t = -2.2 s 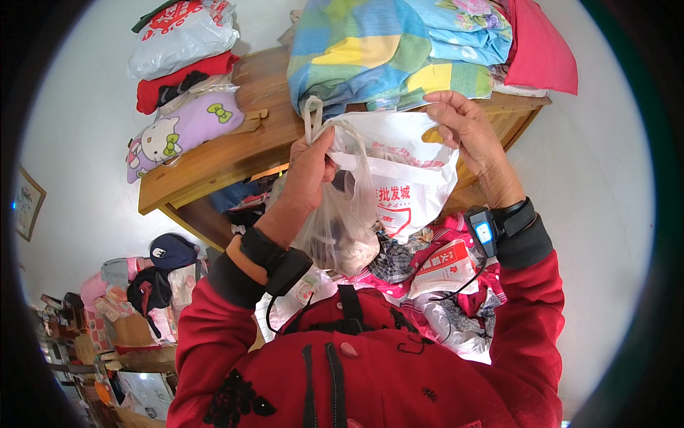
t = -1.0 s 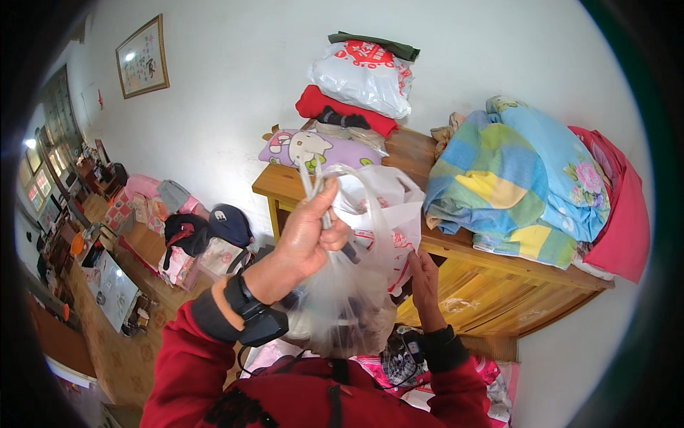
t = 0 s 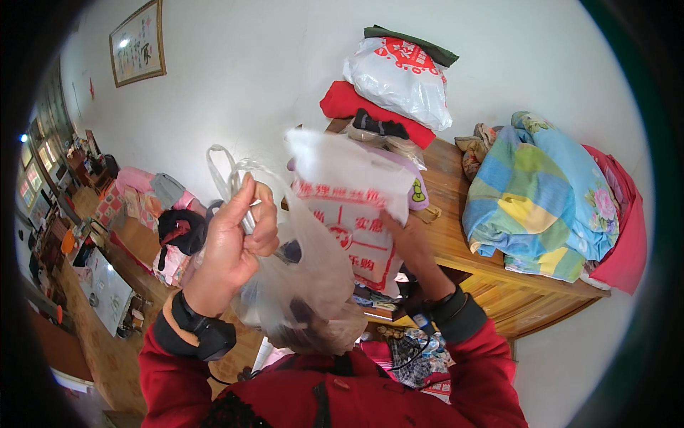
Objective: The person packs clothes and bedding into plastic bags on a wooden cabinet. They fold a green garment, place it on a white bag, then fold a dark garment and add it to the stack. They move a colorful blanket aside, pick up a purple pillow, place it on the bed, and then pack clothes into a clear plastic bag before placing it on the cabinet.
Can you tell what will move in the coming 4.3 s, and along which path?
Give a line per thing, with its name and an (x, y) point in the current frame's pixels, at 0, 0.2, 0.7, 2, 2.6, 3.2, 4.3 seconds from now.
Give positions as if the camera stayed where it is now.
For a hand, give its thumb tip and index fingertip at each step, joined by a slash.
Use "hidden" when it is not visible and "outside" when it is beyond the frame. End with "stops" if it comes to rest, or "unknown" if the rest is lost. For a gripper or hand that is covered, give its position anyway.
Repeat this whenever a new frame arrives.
white plastic bag with red Chinese print: (351, 214) (374, 173) (398, 133) (388, 136) (389, 145) (382, 144) (372, 179)
clear plastic bag of clothes: (301, 287) (274, 275) (239, 266) (254, 254) (264, 238) (287, 236) (431, 113)
left hand: (243, 177)/(264, 200) (211, 179)/(231, 198) (190, 184)/(202, 195) (204, 169)/(219, 183) (220, 161)/(234, 176) (233, 128)/(250, 144) outside
right hand: (384, 215)/(380, 216) (420, 167)/(410, 170) (408, 150)/(404, 145) (405, 163)/(393, 172) (359, 139)/(371, 127) (425, 161)/(431, 152) (442, 51)/(453, 25)

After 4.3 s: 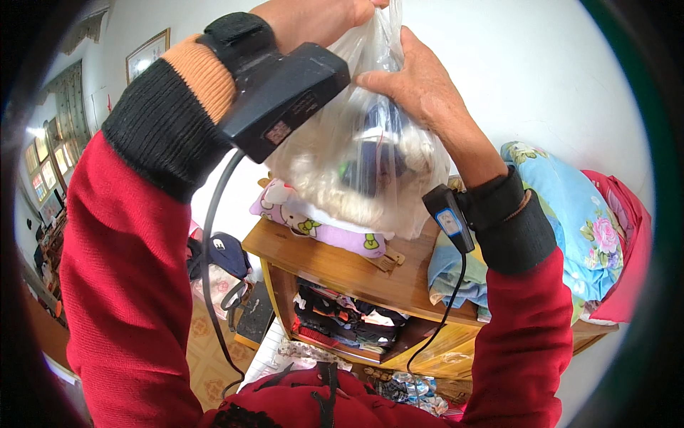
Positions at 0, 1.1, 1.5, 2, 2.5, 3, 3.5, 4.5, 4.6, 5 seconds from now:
clear plastic bag of clothes: (361, 155) (349, 167) (346, 159) (353, 168) (349, 161) (346, 162) (346, 158) (345, 169) stops
left hand: outside (355, 85)/(358, 87) (345, 63)/(349, 81) (376, 99)/(373, 104) (356, 96)/(359, 98) (366, 95)/(374, 94) (357, 79)/(369, 78) (324, 106)/(325, 111) (332, 92)/(336, 98) (355, 74)/(366, 76)
right hand: (362, 86)/(382, 53) (382, 108)/(380, 106) (394, 88)/(391, 91) (373, 96)/(371, 98) (389, 84)/(381, 89) (379, 85)/(386, 80) (388, 97)/(399, 93) (412, 167)/(418, 179) (424, 148)/(425, 156) (415, 86)/(407, 88)

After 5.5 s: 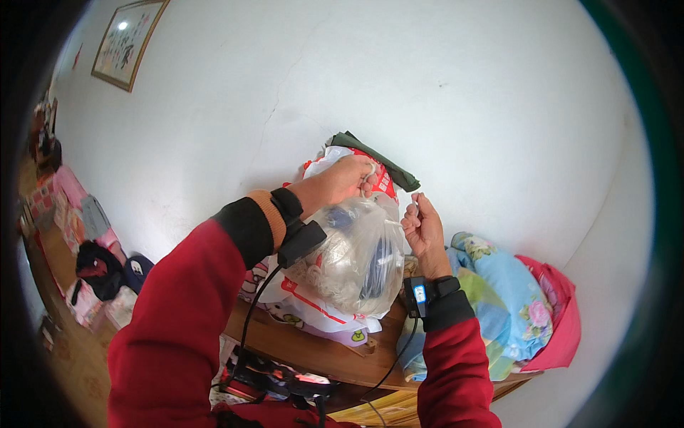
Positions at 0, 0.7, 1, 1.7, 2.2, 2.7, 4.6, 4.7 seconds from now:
left hand: (372, 170)/(378, 172) (377, 184)/(378, 188) (392, 209)/(382, 213) (384, 174)/(388, 179) (414, 180)/(413, 159) (376, 190)/(374, 183) (355, 198)/(359, 197) (355, 197)/(359, 196)
right hand: (423, 195)/(414, 197) (429, 196)/(424, 199) (394, 155)/(388, 156) (382, 200)/(378, 204) (367, 201)/(363, 204) (391, 190)/(379, 191) (408, 213)/(406, 218) (409, 214)/(406, 220)

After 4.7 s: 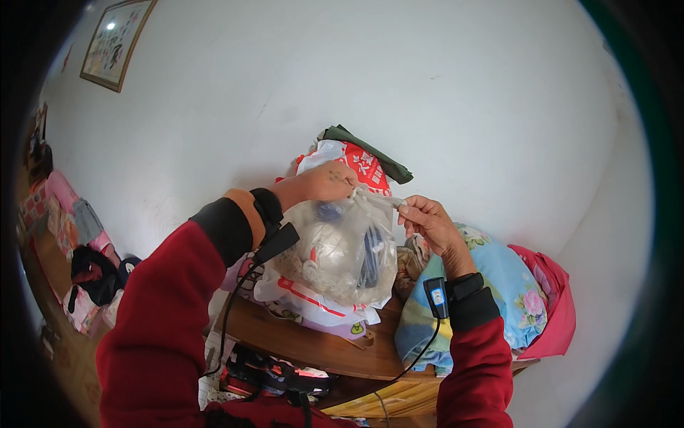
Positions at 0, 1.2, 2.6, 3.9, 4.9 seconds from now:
clear plastic bag of clothes: (340, 248) (339, 247) (330, 244) (313, 238) (307, 230)
left hand: (349, 191)/(352, 190) (344, 187)/(339, 187) (321, 219)/(319, 194) (293, 198)/(292, 179) (266, 207)/(265, 188)
right hand: (403, 206)/(401, 212) (426, 214)/(412, 234) (379, 270)/(381, 246) (362, 266)/(360, 242) (354, 265)/(359, 241)

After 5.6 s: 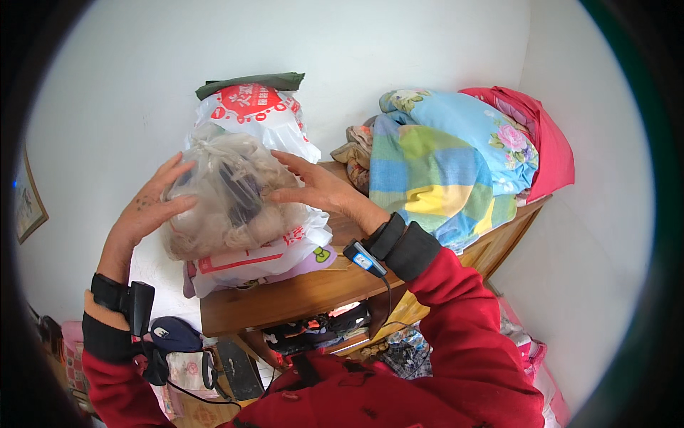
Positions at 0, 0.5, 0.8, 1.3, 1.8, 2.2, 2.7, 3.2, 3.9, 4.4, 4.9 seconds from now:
white shopping bag with orange-red handles: hidden hidden (478, 364) (478, 364) (478, 364) (478, 364) (478, 364) (478, 364) (470, 365) (469, 360) (491, 354)
left hand: (193, 207)/(194, 167) (197, 209)/(201, 162) (195, 216)/(204, 171) (285, 221)/(296, 182) (421, 320)/(430, 300) (432, 327)/(435, 312) (432, 325)/(432, 319) (454, 344)/(449, 341) (440, 366)/(434, 364) (450, 363)/(443, 364) (452, 359)/(452, 353)
right hand: (276, 199)/(278, 154) (272, 210)/(277, 162) (269, 221)/(274, 171) (396, 308)/(387, 281) (466, 404)/(465, 401) outside (523, 394)/(519, 394) (519, 368)/(518, 370) (477, 380)/(477, 379) (467, 376)/(467, 373) (494, 368)/(499, 366)

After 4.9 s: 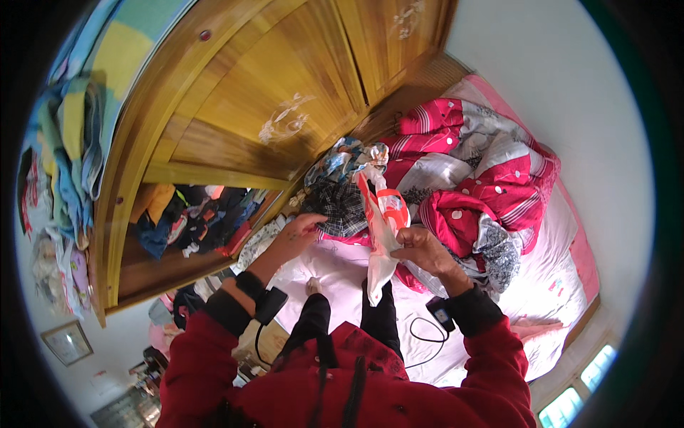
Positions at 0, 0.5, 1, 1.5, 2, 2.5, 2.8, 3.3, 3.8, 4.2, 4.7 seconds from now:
white shopping bag with orange-red handles: (383, 227) (375, 269) (401, 274) (365, 274) (320, 299) (226, 315) (215, 307) (200, 340) (182, 336) (207, 333) (228, 333)
left hand: (318, 235)/(324, 221) (334, 237)/(330, 211) (330, 240)/(325, 242) (266, 250)/(279, 243) (218, 289)/(238, 281) (180, 303)/(192, 299) (174, 325)/(181, 315) (136, 324)/(142, 320) (182, 352)/(154, 318) (196, 315)/(185, 300) (214, 312)/(215, 294)
right hand: (393, 257)/(404, 251) (431, 333)/(432, 326) (523, 296)/(527, 294) (521, 248)/(522, 247) (475, 241)/(473, 234) (294, 330)/(242, 283) (241, 294)/(200, 262) (192, 316)/(179, 311) (158, 317)/(150, 312) (176, 318)/(165, 310) (222, 335)/(213, 296)

